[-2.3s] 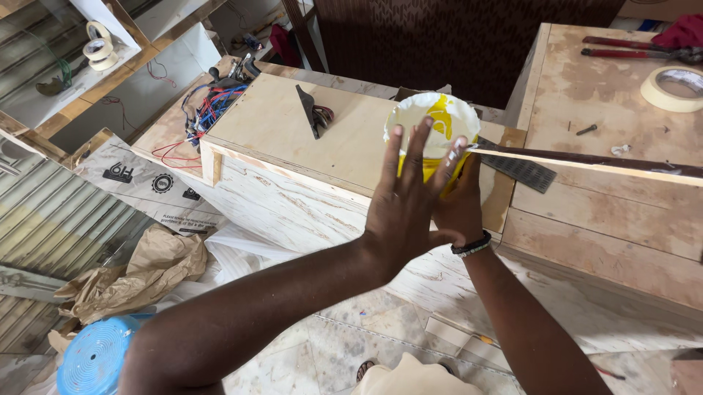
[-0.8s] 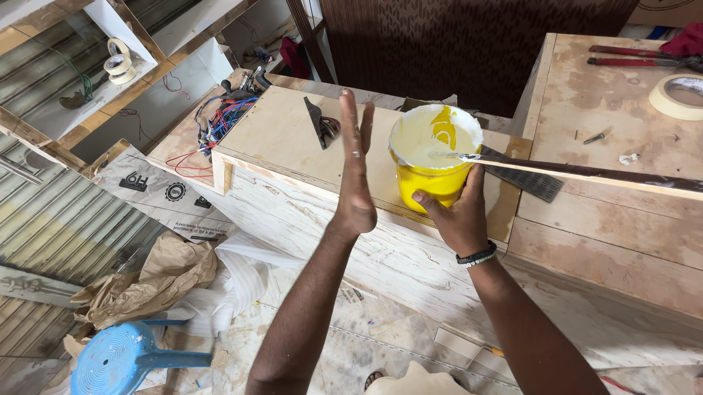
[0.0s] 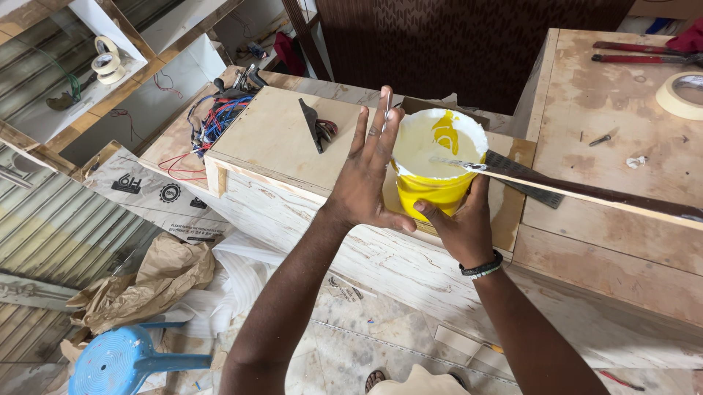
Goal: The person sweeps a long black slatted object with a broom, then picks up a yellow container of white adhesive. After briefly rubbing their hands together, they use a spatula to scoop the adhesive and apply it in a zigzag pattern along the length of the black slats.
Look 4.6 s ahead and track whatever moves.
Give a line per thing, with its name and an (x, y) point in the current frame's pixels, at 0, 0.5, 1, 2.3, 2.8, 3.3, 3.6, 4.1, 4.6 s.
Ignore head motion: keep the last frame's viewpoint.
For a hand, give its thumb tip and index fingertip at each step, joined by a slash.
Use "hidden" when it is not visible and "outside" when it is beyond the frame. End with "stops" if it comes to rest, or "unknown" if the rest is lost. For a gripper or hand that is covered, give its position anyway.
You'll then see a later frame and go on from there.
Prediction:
yellow adhesive tub: (438, 162) (446, 164) (449, 166) (461, 156) (461, 156) hidden hidden hidden hidden
left hand: (419, 228)/(391, 112) (412, 232)/(390, 119) (413, 235)/(386, 122) (268, 299)/(304, 198) (332, 329)/(344, 289) (265, 301)/(312, 276) (206, 322)/(249, 297) (176, 329)/(223, 310) (83, 290)/(104, 278)
right hand: (417, 205)/(466, 156) (420, 205)/(469, 156) (421, 206)/(470, 159) (398, 302)/(422, 233) (351, 276)/(343, 266) (294, 292)/(280, 285) (213, 320)/(221, 323) (214, 327)/(218, 322) (114, 291)/(132, 285)

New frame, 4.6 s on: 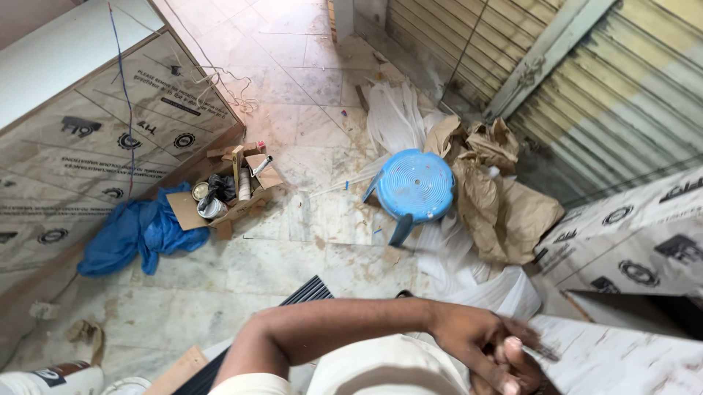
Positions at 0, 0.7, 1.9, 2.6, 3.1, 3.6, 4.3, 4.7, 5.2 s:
left hand: (504, 381)/(517, 368) (437, 143)/(443, 137) outside outside outside outside outside outside (243, 13)/(243, 22)
right hand: (495, 308)/(497, 337) (437, 140)/(431, 142) outside outside outside outside outside outside/(199, 4) outside

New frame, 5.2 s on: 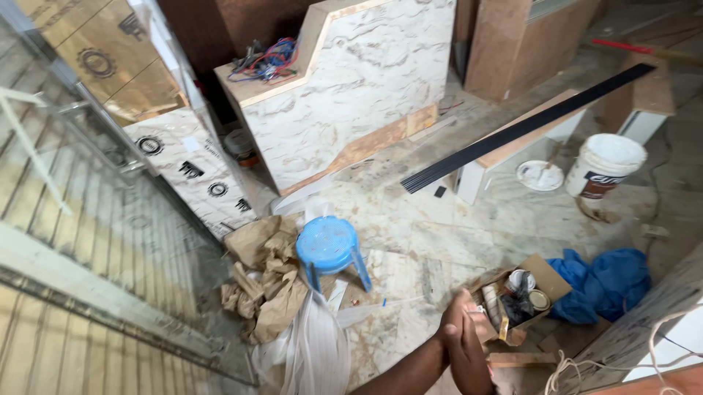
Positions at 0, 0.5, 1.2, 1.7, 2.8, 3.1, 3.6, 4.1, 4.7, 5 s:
left hand: (480, 296)/(486, 317) (459, 302)/(467, 305) (470, 303)/(460, 278) (383, 261)/(424, 249) (384, 169)/(403, 168) (371, 164)/(387, 165) (345, 164)/(360, 159) (366, 102)/(356, 98) (381, 120)/(384, 124) (384, 107)/(385, 109)
right hand: (461, 329)/(458, 308) (457, 307)/(454, 318) (462, 268)/(439, 265) (419, 258)/(412, 253) (437, 161)/(433, 183) (406, 160)/(398, 178) (379, 144)/(371, 143) (363, 136)/(354, 144) (393, 125)/(385, 132) (389, 111)/(383, 117)

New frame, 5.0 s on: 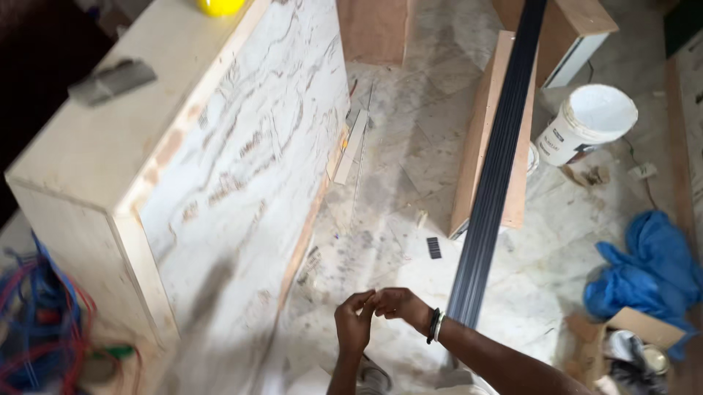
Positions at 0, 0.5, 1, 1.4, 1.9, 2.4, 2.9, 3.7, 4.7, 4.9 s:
yellow adhesive tub: (221, 5) (221, 5) (221, 5) (221, 5) outside (389, 77) (446, 84) (476, 100) (463, 229) (467, 239)
long thin spatula stick: outside outside outside outside outside (444, 69) (485, 92) (496, 69) (455, 221) (452, 236)
left hand: (374, 300)/(371, 295) (337, 283)/(341, 289) (331, 186)/(320, 179) (343, 150)/(340, 148) (327, 139)/(330, 136) (351, 109)/(397, 109) (410, 77)/(442, 95) (470, 81)/(480, 109) (477, 217)/(459, 237) (481, 223)/(462, 246)
right hand: (381, 293)/(371, 301) (366, 281)/(362, 278) (362, 154)/(357, 151) (262, 24)/outside (258, 27)/outside (358, 109)/(388, 90) (415, 104)/(434, 91) (457, 140)/(464, 140) (411, 225)/(414, 233) (406, 234)/(409, 243)

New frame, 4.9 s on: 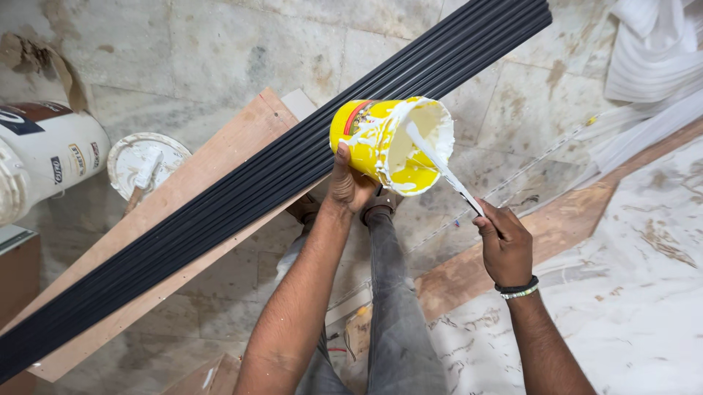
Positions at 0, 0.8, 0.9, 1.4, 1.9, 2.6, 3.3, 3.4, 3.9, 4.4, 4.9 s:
yellow adhesive tub: (392, 144) (434, 125) (431, 125) (409, 138) (417, 139) (417, 148) (406, 159) (409, 159) (391, 141) (389, 153) (404, 162)
long thin spatula stick: (458, 187) (499, 177) (503, 171) (542, 65) (537, 50) (540, 35) (542, 62) (545, 68) (526, 167) (509, 187) (469, 201)
left hand: (340, 150)/(375, 126) (369, 137)/(398, 115) (364, 135)/(391, 109) (336, 148)/(368, 126) (348, 149)/(377, 133) (350, 157)/(377, 138) (341, 166)/(368, 148) (342, 165)/(371, 147) (332, 154)/(358, 130) (331, 157)/(357, 135) (342, 165)/(372, 142)
right hand: (477, 218)/(479, 199) (493, 214)/(474, 216) (496, 210)/(479, 211) (527, 120)/(522, 113) (524, 110)/(523, 101) (512, 106)/(521, 90) (510, 128)/(519, 116) (507, 134)/(515, 123) (521, 202)/(517, 189) (476, 217)/(473, 198) (468, 225)/(452, 233)

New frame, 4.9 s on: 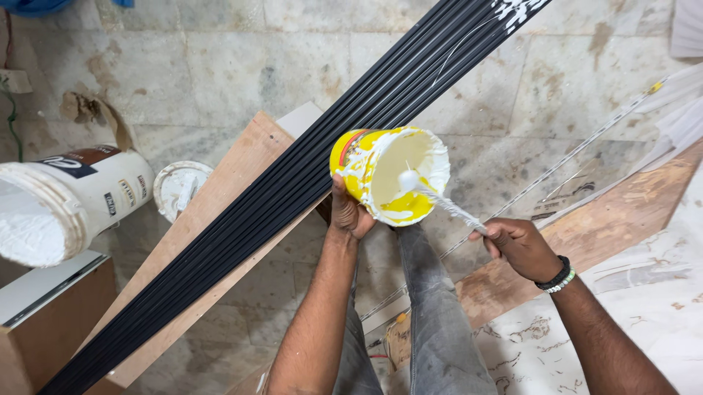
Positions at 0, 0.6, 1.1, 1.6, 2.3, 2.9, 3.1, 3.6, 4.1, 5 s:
yellow adhesive tub: (390, 174) (379, 177) (373, 179) (365, 185) (341, 196) (345, 195) (345, 193) (335, 199) (309, 206) (322, 204)
long thin spatula stick: (459, 214) (488, 69) (484, 114) (463, 88) (477, 66) (444, 118) (442, 118) (436, 134) (416, 141) (397, 247)
left hand: (335, 180)/(372, 150) (328, 182)/(361, 152) (324, 184)/(361, 155) (315, 188)/(353, 160) (295, 202)/(329, 173) (298, 199)/(334, 172) (297, 199)/(334, 170) (285, 202)/(324, 173) (253, 206)/(299, 176) (266, 213)/(310, 181)
right hand: (489, 229)/(473, 237) (507, 97)/(495, 110) (507, 149)/(500, 147) (473, 135)/(476, 118) (491, 110)/(495, 95) (463, 143)/(467, 130) (464, 149)/(466, 135) (453, 169)/(449, 163) (434, 180)/(434, 173) (413, 260)/(413, 249)

